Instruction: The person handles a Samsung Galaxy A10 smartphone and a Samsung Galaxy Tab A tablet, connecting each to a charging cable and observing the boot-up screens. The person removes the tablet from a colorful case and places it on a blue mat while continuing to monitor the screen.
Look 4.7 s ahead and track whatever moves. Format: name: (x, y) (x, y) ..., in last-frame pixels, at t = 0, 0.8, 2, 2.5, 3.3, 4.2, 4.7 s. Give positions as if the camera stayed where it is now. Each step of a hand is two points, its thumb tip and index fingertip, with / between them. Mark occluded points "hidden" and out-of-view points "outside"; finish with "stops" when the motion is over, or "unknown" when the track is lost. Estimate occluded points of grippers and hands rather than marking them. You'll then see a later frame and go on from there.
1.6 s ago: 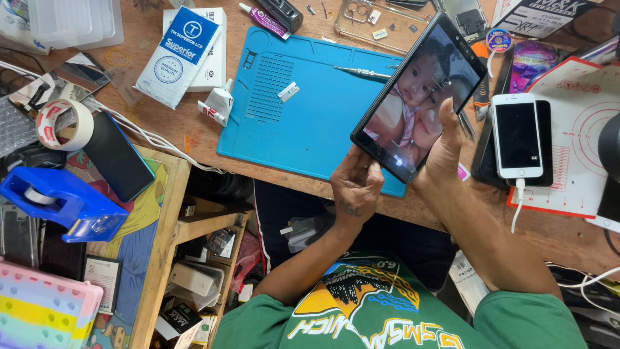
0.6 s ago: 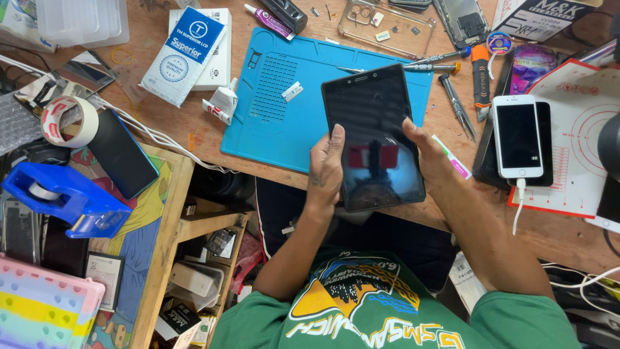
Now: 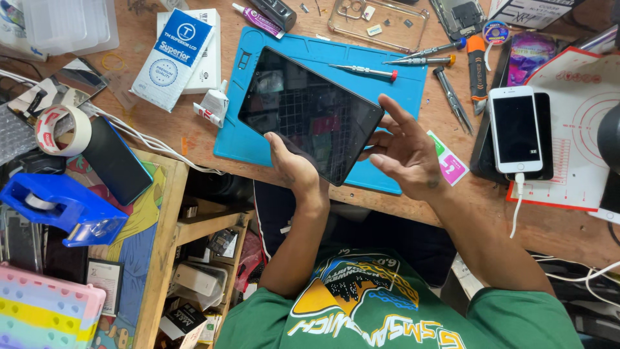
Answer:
black tablet: (310, 114) (315, 120) (318, 122) (308, 120) (307, 121) (309, 128) (310, 129)
left hand: (266, 137)/(280, 127) (287, 147)/(275, 136) (287, 141)/(282, 132) (280, 136)/(278, 121) (279, 132)/(274, 117) (277, 146)/(286, 138) (281, 151)/(279, 140)
right hand: (374, 159)/(383, 97) (382, 140)/(389, 102) (402, 119)/(394, 113) (393, 126)/(384, 121) (389, 130)/(374, 121) (387, 133)/(373, 115) (391, 130)/(379, 121)

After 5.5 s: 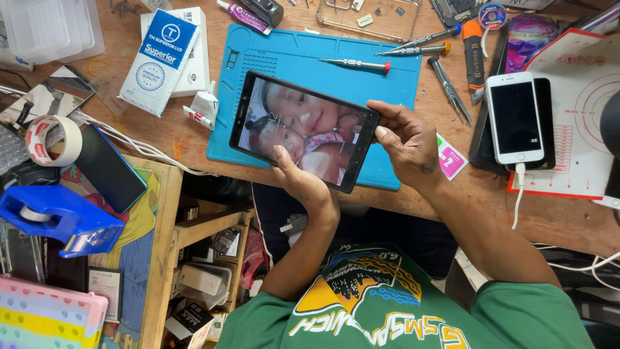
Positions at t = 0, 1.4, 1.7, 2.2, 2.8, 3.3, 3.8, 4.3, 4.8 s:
black tablet: (304, 131) (290, 117) (290, 114) (288, 115) (291, 118) (324, 127) (343, 137) (336, 137) (341, 136)
left hand: (280, 152)/(280, 144) (256, 140)/(271, 130) (255, 138)/(274, 143) (260, 135)/(269, 119) (258, 136)/(276, 141) (283, 146)/(307, 158) (287, 139)/(306, 128) (283, 145)/(283, 117) (284, 150)/(297, 137)
right hand: (377, 129)/(371, 105) (375, 149)/(363, 134) (375, 148)/(368, 137) (375, 154)/(367, 144) (368, 146)/(359, 134) (354, 157)/(362, 104) (362, 181)/(364, 104) (356, 192)/(361, 101) (361, 196)/(373, 93)

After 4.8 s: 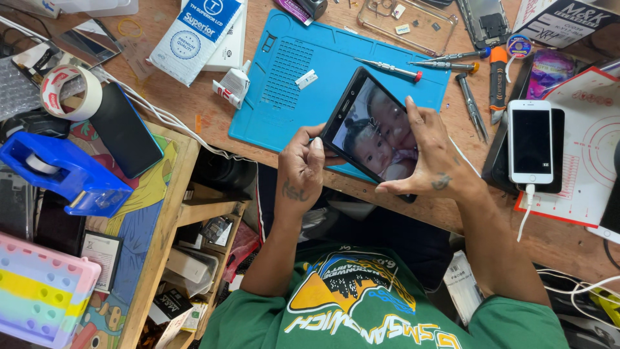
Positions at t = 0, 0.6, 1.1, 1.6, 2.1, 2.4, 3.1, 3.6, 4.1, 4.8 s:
black tablet: (375, 134) (379, 139) (379, 141) (377, 145) (375, 146) (371, 149) (385, 141) (383, 145) (382, 146) (379, 152)
left hand: (319, 138)/(331, 129) (323, 158)/(331, 141) (324, 167)/(330, 148) (321, 173)/(330, 162) (316, 174)/(326, 168) (316, 166)/(331, 156) (333, 172)/(347, 152) (327, 174)/(346, 157) (330, 173)/(345, 159) (324, 166)/(336, 168)
right hand: (381, 196)/(411, 98) (389, 195)/(407, 101) (392, 198)/(404, 102) (392, 200)/(400, 105) (391, 202)/(397, 107) (388, 206)/(393, 110) (398, 198)/(404, 103) (398, 198)/(403, 106) (398, 199)/(402, 106) (398, 203)/(398, 110)

